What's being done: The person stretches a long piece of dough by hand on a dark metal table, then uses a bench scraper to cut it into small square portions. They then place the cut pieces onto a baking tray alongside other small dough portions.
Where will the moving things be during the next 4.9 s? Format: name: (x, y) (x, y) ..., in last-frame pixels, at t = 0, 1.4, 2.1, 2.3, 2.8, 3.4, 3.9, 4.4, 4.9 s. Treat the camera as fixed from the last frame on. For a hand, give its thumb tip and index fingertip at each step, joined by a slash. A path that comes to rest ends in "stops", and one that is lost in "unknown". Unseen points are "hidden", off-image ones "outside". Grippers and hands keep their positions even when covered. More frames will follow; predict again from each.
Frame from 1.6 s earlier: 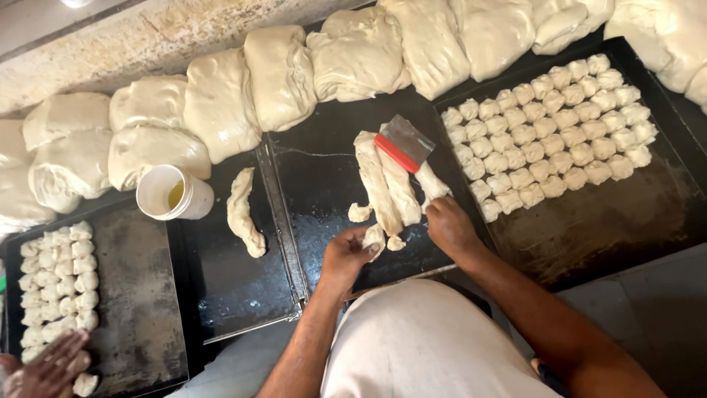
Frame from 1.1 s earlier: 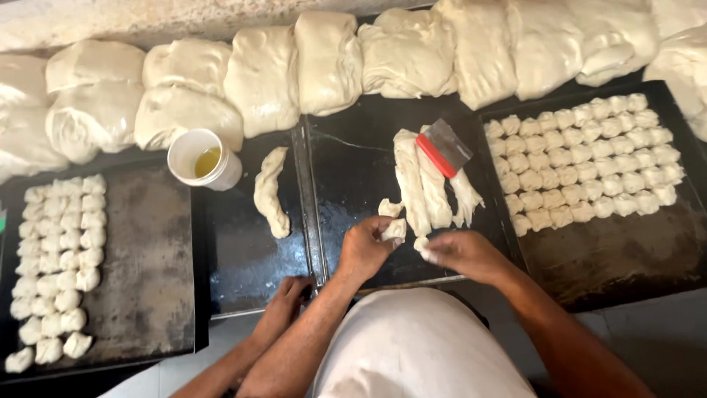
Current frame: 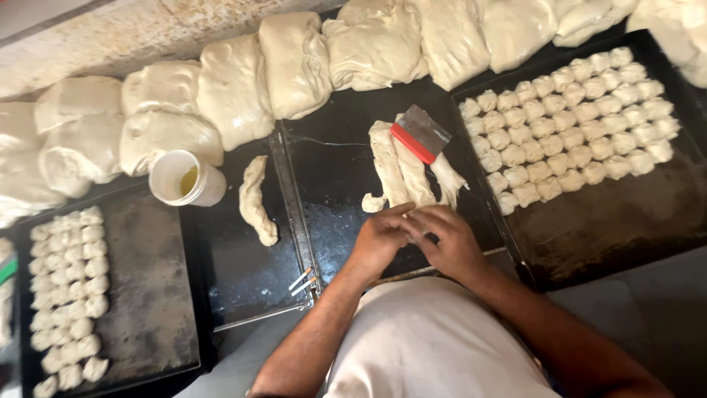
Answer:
left hand: (405, 236)/(416, 223) (297, 229)/(299, 220) (281, 242)/(283, 235) (284, 244)/(287, 236) (313, 254)/(313, 250) (340, 251)/(339, 248) (350, 248)/(342, 242) (353, 250)/(342, 242) (354, 255)/(342, 249)

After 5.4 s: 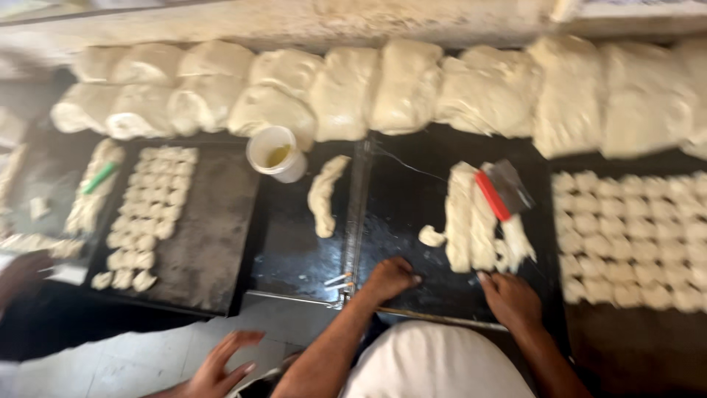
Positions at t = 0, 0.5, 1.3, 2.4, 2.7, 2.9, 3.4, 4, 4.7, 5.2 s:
long dough strip: (458, 217) (458, 217) (466, 220) (478, 277) (463, 278) (460, 274) (449, 277) (452, 280) (439, 283) (407, 273)
left hand: (418, 280)/(408, 271) (416, 272)/(406, 264) (425, 266)/(417, 264) (404, 273)/(401, 271) (419, 283)/(409, 282) (412, 280)/(398, 279) (394, 282)/(387, 279) (374, 286)/(372, 275) (343, 287)/(343, 276) (313, 272)/(322, 262)
right hand: (482, 275)/(493, 289) (482, 266)/(492, 276) (463, 190)/(463, 179) (634, 303)/(632, 290) (534, 302)/(532, 283) (536, 308)/(528, 281) (513, 313)/(501, 285) (476, 317)/(470, 289) (413, 313)/(409, 286) (346, 294)/(338, 272)

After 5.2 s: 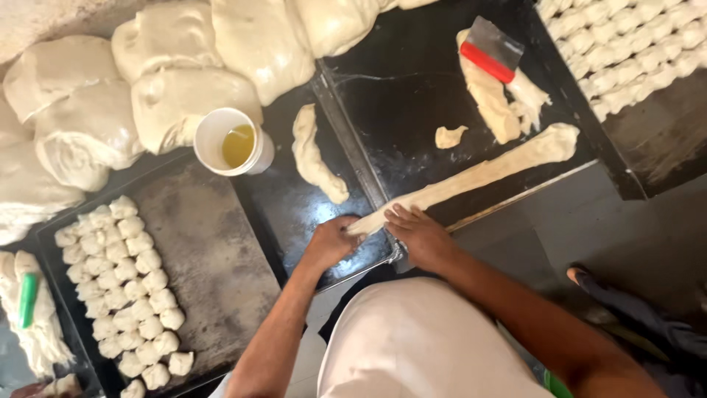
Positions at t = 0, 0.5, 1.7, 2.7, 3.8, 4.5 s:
red-handled bench scraper: (492, 50) (492, 50) (367, 231) (521, 164) (544, 78) outside
long dough strip: (464, 181) (443, 191) (466, 203) hidden hidden hidden
small dough portion: hidden hidden hidden (388, 227) (374, 220) (444, 156)
left hand: (360, 240)/(358, 226) (319, 260)/(315, 245) (312, 269)/(300, 262) (385, 229)/(375, 224) (388, 220)/(360, 218) (434, 164)/(436, 154)
right hand: (408, 239)/(387, 224) (362, 262)/(339, 256) (378, 233)/(365, 208) (535, 161)/(538, 135) (589, 44)/(595, 21) (563, 85)/(551, 70)

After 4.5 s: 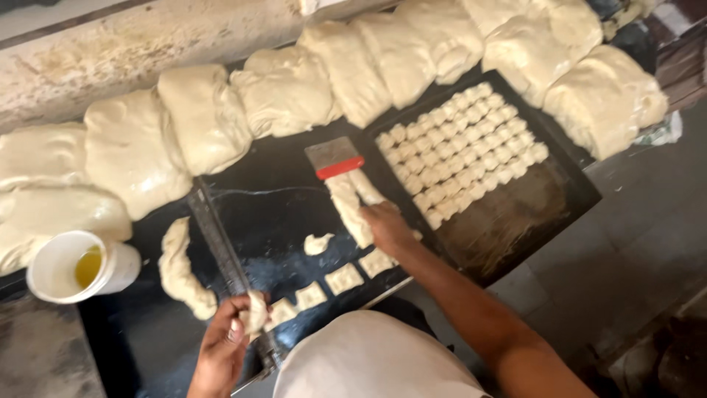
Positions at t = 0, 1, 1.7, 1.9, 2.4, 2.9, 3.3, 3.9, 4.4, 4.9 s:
small dough portion: (255, 313) (342, 254) (354, 255) (353, 251) (355, 242) (353, 247) (377, 272) (341, 248) (370, 252) (449, 223)
left hand: (243, 324)/(246, 312) (330, 260)/(326, 249) (340, 245)/(336, 234) (342, 253)/(345, 238) (351, 249)/(345, 234) (345, 251)/(342, 235) (336, 246)/(333, 234) (332, 241)/(333, 230) (346, 256)/(352, 244) (253, 314)/(240, 312)
right hand: (374, 225)/(361, 213) (382, 260)/(374, 235) (380, 258)/(381, 244) (389, 269)/(389, 252) (377, 235)/(367, 230) (365, 258)/(366, 249) (401, 239)/(382, 255) (371, 257)/(373, 250) (385, 261)/(380, 237) (448, 227)/(452, 216)

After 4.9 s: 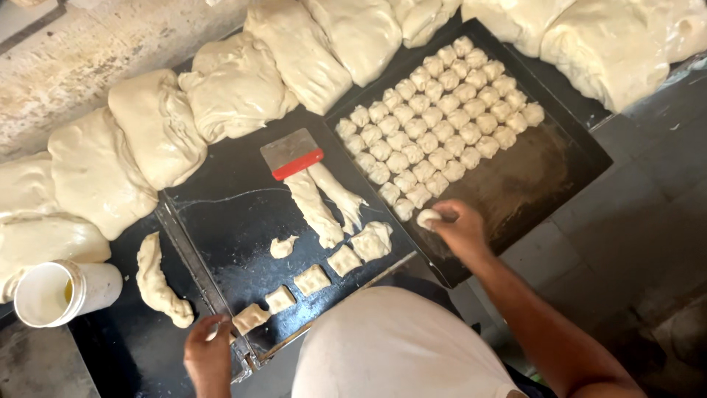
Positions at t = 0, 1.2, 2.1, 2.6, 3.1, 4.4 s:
small dough portion: (428, 219) (426, 233) stops
small dough portion: hidden (289, 291) (319, 269) (318, 276) (330, 269) (440, 217)
left hand: (229, 320)/(219, 317) (285, 307)/(278, 284) (318, 278)/(315, 263) (308, 285)/(310, 263) (328, 286)/(319, 264) (239, 305)/(239, 303)
right hand: (426, 224)/(431, 210) (350, 234)/(340, 225) (322, 278)/(318, 259) (316, 301)/(312, 287) (336, 272)/(332, 266) (463, 200)/(466, 201)

